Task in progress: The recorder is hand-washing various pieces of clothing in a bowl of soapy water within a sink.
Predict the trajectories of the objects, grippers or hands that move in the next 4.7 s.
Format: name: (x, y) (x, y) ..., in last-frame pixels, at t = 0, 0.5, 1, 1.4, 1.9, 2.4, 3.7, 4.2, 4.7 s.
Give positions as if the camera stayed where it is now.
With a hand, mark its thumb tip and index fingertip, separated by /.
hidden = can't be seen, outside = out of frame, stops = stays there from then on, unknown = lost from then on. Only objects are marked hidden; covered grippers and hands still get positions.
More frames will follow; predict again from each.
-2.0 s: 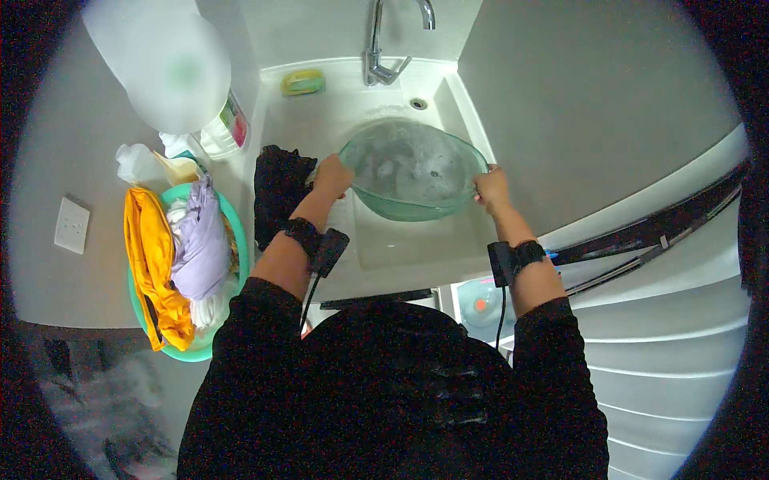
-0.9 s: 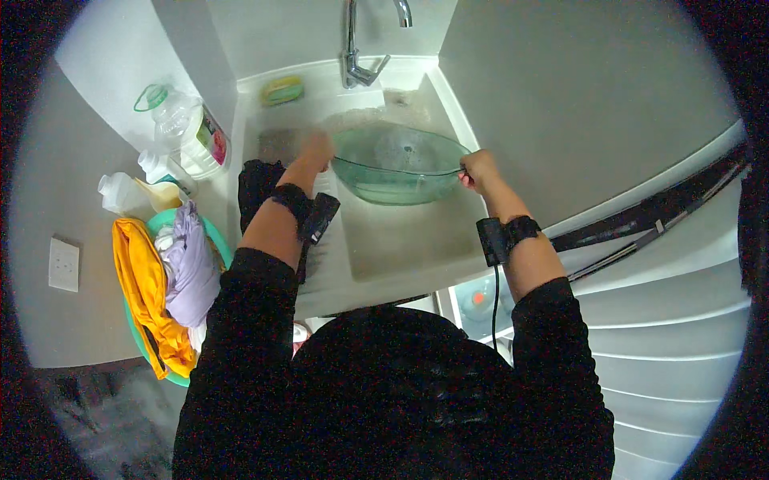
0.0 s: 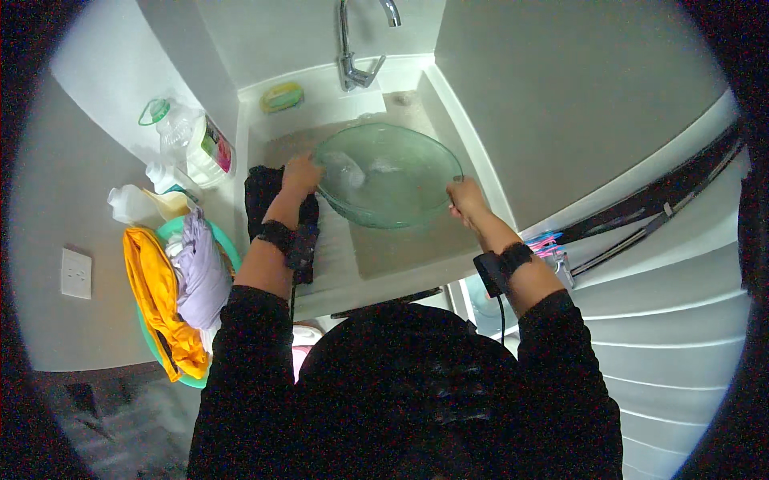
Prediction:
translucent green plastic basin: (387, 175) (382, 169) (395, 156) (392, 151) (392, 145) (408, 160) (406, 162) (397, 157) (404, 160)
left hand: (316, 168)/(311, 155) (315, 146)/(314, 141) (364, 88)/(352, 97) (383, 61)/(364, 69) (318, 136)/(316, 132) (342, 123)/(336, 117) (365, 87)/(370, 79) (368, 128)/(370, 133) (402, 92)/(404, 94)
right hand: (449, 185)/(449, 192) (449, 176)/(451, 179) (444, 197)/(450, 200) (424, 209)/(435, 211) (448, 176)/(445, 176) (469, 176)/(473, 173) (463, 185)/(466, 184) (450, 183)/(451, 181) (460, 183)/(466, 173)

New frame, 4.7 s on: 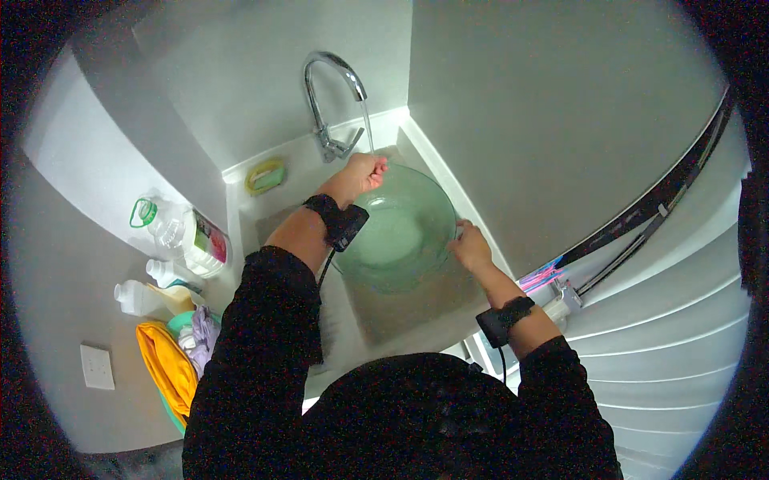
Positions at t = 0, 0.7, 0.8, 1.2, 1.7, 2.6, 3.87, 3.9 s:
left hand: (381, 158)/(384, 160) (378, 147)/(386, 151) (382, 146)/(387, 150) (383, 145)/(382, 151) (366, 150)/(365, 151) (366, 157)/(368, 161) (373, 160)/(379, 166) (367, 163)/(373, 168)
right hand: (452, 240)/(457, 228) (389, 167)/(378, 176) (383, 155)/(370, 167) (372, 137)/(358, 142) (358, 141)/(350, 149) (360, 164)/(359, 169) (377, 173)/(372, 168) (369, 175)/(366, 170)

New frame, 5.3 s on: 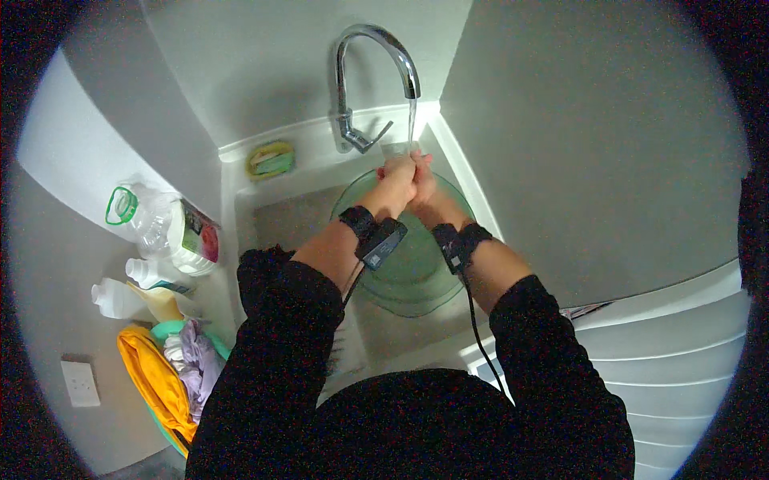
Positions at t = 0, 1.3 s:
left hand: (411, 156)/(420, 151) (399, 140)/(411, 145)

